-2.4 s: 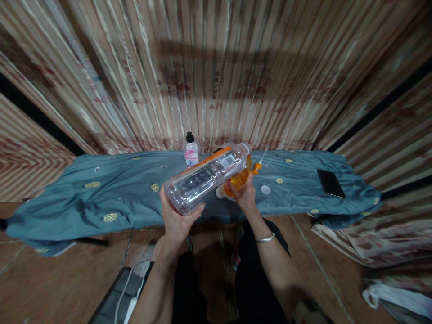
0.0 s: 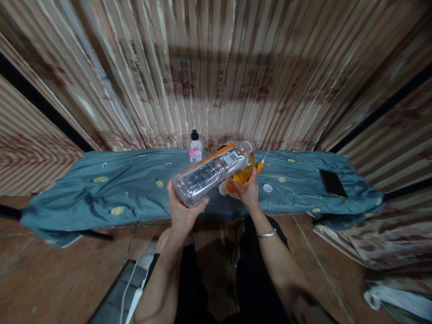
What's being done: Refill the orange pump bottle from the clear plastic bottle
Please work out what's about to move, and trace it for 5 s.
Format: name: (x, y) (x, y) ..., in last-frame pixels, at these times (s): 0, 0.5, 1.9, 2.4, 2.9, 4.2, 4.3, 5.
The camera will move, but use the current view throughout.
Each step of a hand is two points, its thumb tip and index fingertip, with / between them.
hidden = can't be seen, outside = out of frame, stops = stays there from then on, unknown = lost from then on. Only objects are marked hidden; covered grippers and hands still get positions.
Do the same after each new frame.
right hand: (228, 178)/(251, 165) (228, 176)/(244, 166) stops

